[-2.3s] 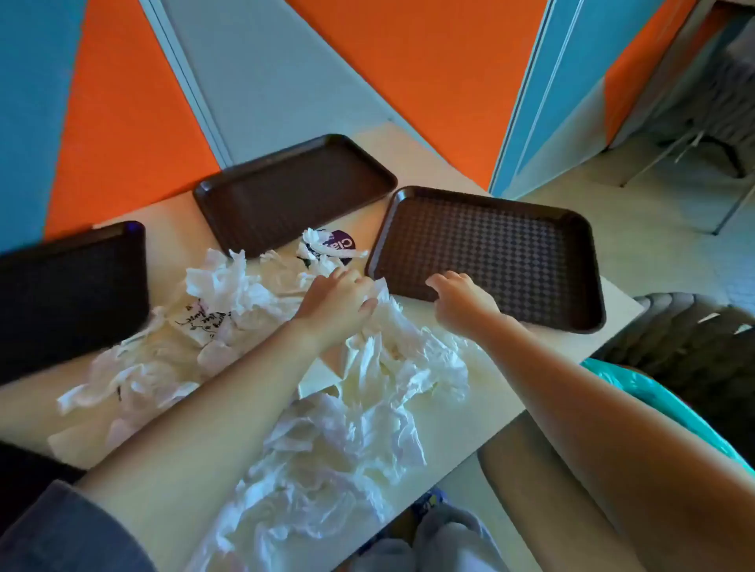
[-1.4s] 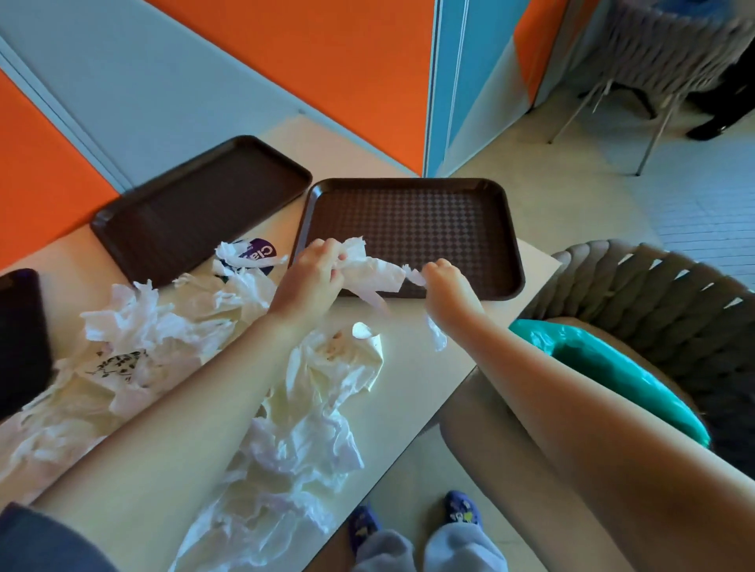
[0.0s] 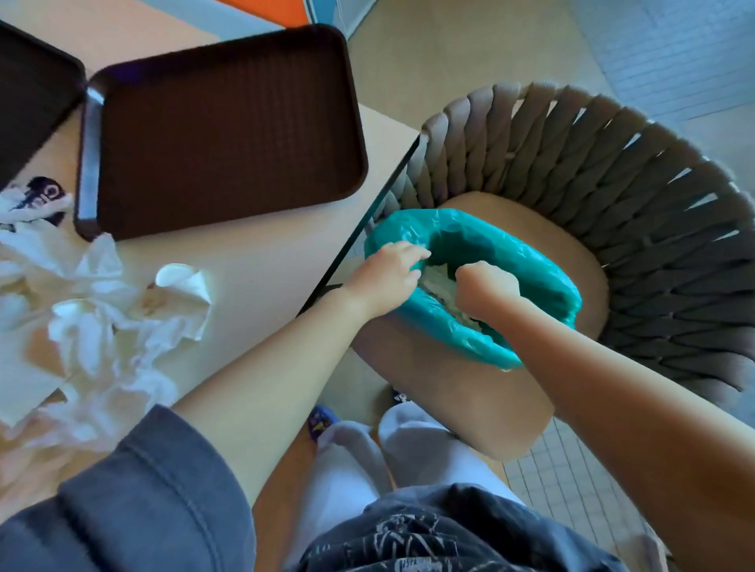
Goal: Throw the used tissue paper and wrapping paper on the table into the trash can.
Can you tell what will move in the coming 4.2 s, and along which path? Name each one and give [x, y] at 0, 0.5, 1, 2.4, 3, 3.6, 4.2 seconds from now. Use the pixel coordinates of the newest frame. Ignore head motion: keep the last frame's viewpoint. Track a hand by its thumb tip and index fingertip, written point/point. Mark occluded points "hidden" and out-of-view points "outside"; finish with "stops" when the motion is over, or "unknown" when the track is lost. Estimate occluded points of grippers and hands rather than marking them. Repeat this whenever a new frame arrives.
small white paper wrapper: [177, 297] [177, 297] [176, 305] [447, 277] [459, 293] hidden hidden
crumpled white tissue: hidden hidden [150, 393] [407, 253] hidden hidden hidden
left hand: [415, 267]/[427, 249] [204, 315]/[223, 294] [124, 356]/[152, 337] [393, 251]/[390, 240] [426, 281]/[428, 254] [250, 317]/[260, 305] [95, 376]/[88, 353]
right hand: [467, 290]/[463, 291] [282, 259]/[259, 239] [199, 315]/[165, 294] [440, 304]/[461, 280] [490, 295]/[487, 299] [337, 260]/[337, 246] [158, 346]/[144, 342]

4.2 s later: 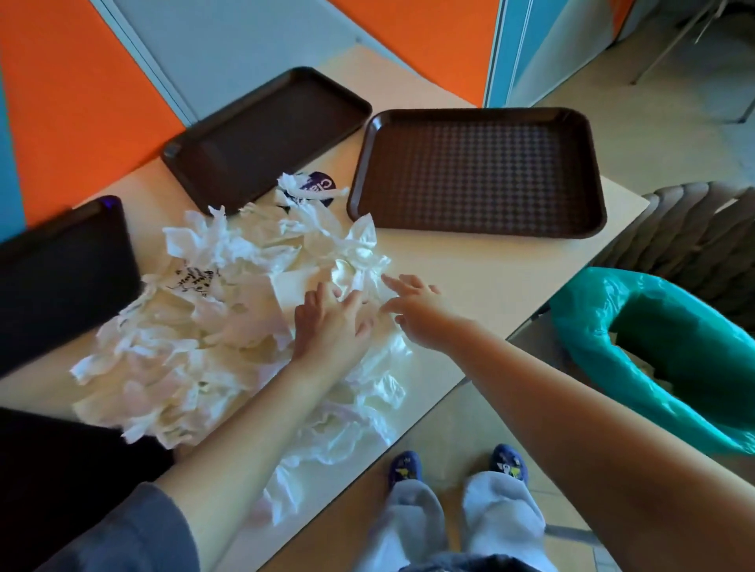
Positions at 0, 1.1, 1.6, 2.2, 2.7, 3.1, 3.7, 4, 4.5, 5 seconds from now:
crumpled white tissue: [360, 283] [456, 266] [578, 266] [663, 326] hidden hidden hidden hidden hidden hidden
crumpled white tissue: [392, 330] [481, 313] [620, 313] [682, 377] hidden hidden hidden hidden hidden hidden
small paper pouch: hidden hidden hidden hidden [370, 314] [370, 314] [370, 314] [379, 323] [396, 305] [520, 280]
crumpled white tissue: hidden hidden hidden hidden hidden hidden [388, 355] [380, 356] [491, 305] [587, 322]
left hand: [367, 318]/[360, 299] [453, 272]/[437, 269] [580, 249]/[584, 246] [652, 316]/[667, 320] [618, 307]/[625, 298] [502, 291]/[513, 279] [361, 314]/[379, 296] [361, 325]/[387, 299] [399, 286]/[401, 281] [531, 259]/[535, 256]
right hand: [396, 314]/[379, 308] [508, 313]/[499, 295] [640, 315]/[636, 308] [724, 363]/[702, 350] [664, 330]/[643, 317] [543, 276]/[530, 265] [393, 367]/[383, 329] [412, 366]/[417, 363] [490, 329]/[491, 329] [590, 301]/[595, 311]

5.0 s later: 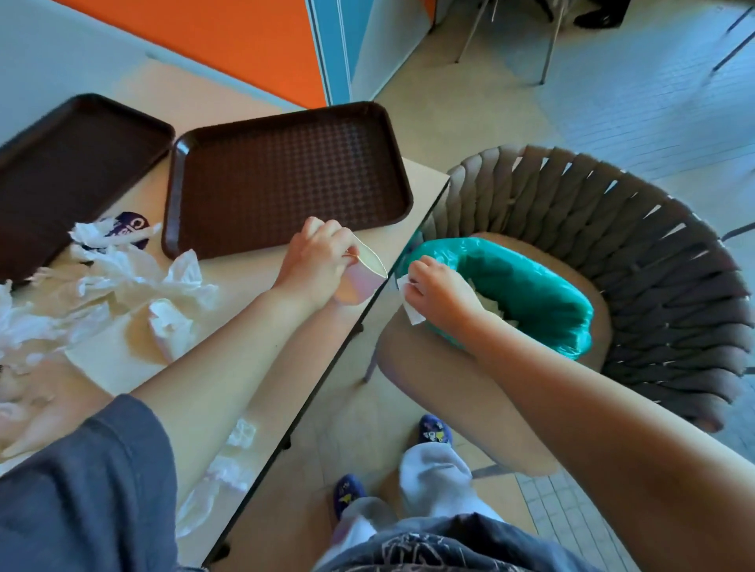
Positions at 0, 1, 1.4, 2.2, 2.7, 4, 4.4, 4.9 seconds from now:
small paper pouch: [360, 274] [488, 303] [488, 303] [488, 303] [488, 303] [488, 303] [488, 303] hidden
crumpled white tissue: [410, 300] [523, 320] hidden hidden hidden hidden hidden hidden
long twisted white tissue: hidden hidden hidden [175, 512] [173, 520] [236, 305] [254, 298] [351, 327]
crumpled white tissue: hidden hidden hidden [220, 423] [234, 400] [267, 364] [337, 337] [444, 308]
left hand: [347, 257]/[349, 252] [479, 266]/[475, 256] [407, 272]/[405, 267] [196, 434]/[197, 413] [205, 465]/[230, 437] [234, 343]/[241, 289] [265, 332]/[272, 320] [367, 291]/[375, 291]
right hand: [409, 280]/[417, 287] [527, 278]/[521, 281] [436, 274]/[437, 257] [262, 377]/[204, 362] [282, 380]/[254, 387] [300, 385]/[286, 388] [361, 343]/[346, 339] [453, 296]/[448, 297]

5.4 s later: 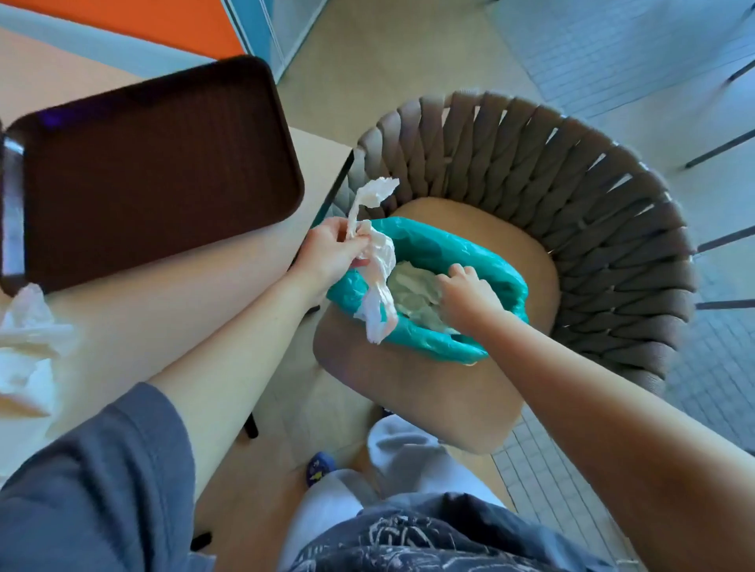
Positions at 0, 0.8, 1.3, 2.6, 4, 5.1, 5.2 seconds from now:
long twisted white tissue: [375, 262] [435, 282] [425, 284] [343, 334] hidden hidden hidden
cream paper bag: [21, 407] [21, 407] [21, 407] [21, 407] [103, 349] [410, 293] [417, 287]
crumpled white tissue: [33, 321] [33, 321] [33, 321] [33, 321] [110, 297] [452, 311] [463, 323]
left hand: [370, 234]/[367, 227] [401, 288]/[401, 299] [409, 299]/[406, 306] [79, 391]/[65, 359] [98, 394]/[18, 312] [411, 261]/[367, 210] [412, 276]/[372, 229]
right hand: [445, 298]/[445, 287] [467, 310]/[458, 295] [452, 323]/[445, 311] [143, 338]/[129, 307] [168, 311]/[138, 289] [454, 293]/[453, 274] [459, 299]/[452, 276]

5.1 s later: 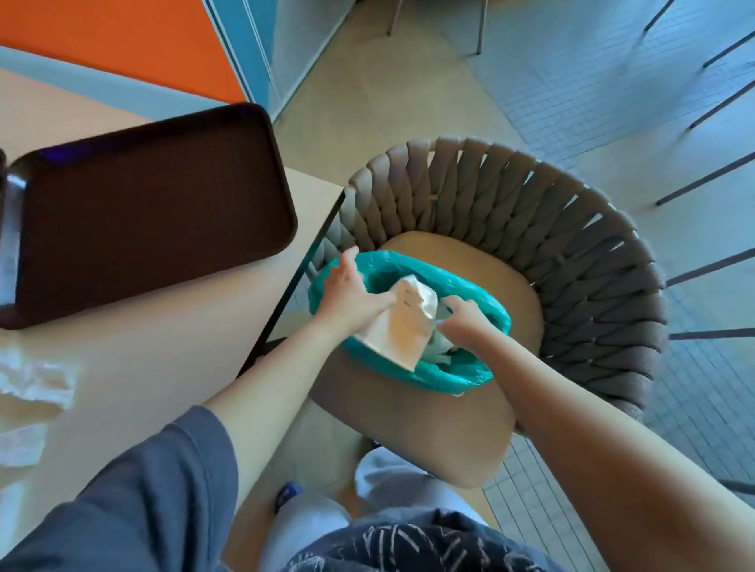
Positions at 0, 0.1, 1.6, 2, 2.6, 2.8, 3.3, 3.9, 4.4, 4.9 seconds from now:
cream paper bag: [399, 324] [406, 318] [397, 306] stops
crumpled white tissue: [439, 342] [450, 354] [461, 343] [461, 343] [461, 343] [461, 343] [461, 343] [461, 343] hidden hidden
white tissue strip: hidden hidden [14, 434] [14, 434] [53, 434] outside [39, 382] [236, 311] [343, 319] [413, 337]
small twisted white tissue: [35, 380] [35, 380] [35, 380] [35, 380] [34, 350] [78, 334] [152, 308] [344, 280] [437, 323] [448, 332]
left hand: [398, 294]/[357, 246] [400, 308]/[362, 263] [280, 322]/[282, 292] [91, 409]/[75, 372] outside/[16, 433] outside/[24, 420] [77, 383]/[99, 382] [302, 348]/[301, 343] [406, 339]/[423, 337] [371, 322]/[379, 303]
right hand: [440, 325]/[440, 306] [445, 331]/[438, 308] [329, 298]/[314, 266] [135, 337]/[112, 311] [72, 397]/[42, 390] [104, 382]/[92, 387] [167, 340]/[145, 317] [344, 310]/[330, 278] [452, 341]/[445, 335] [470, 355]/[454, 333]

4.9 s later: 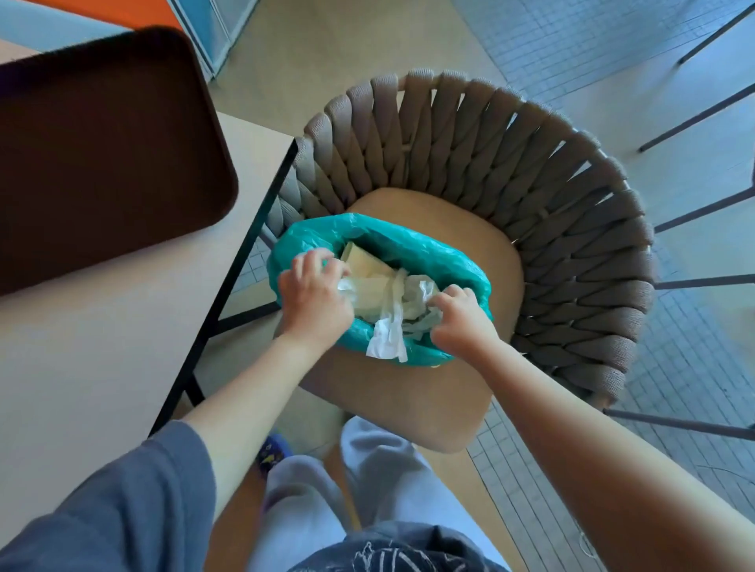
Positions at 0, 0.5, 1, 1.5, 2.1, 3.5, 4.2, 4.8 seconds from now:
white tissue strip: [383, 309] [386, 314] [405, 311] [388, 303] hidden hidden hidden hidden
small white tissue scrap: hidden hidden hidden hidden hidden outside outside [125, 273]
crumpled white tissue: hidden hidden hidden hidden hidden outside [27, 494] [227, 301]
left hand: [333, 297]/[341, 274] [360, 280]/[357, 279] [407, 329]/[385, 325] [375, 310]/[357, 314] [326, 287]/[332, 263] outside outside [108, 314]/[120, 296]
right hand: [444, 326]/[428, 301] [435, 318]/[445, 267] [426, 322]/[442, 281] [405, 323]/[396, 298] [390, 279]/[382, 263] outside [63, 457]/[52, 446] [247, 280]/[241, 278]

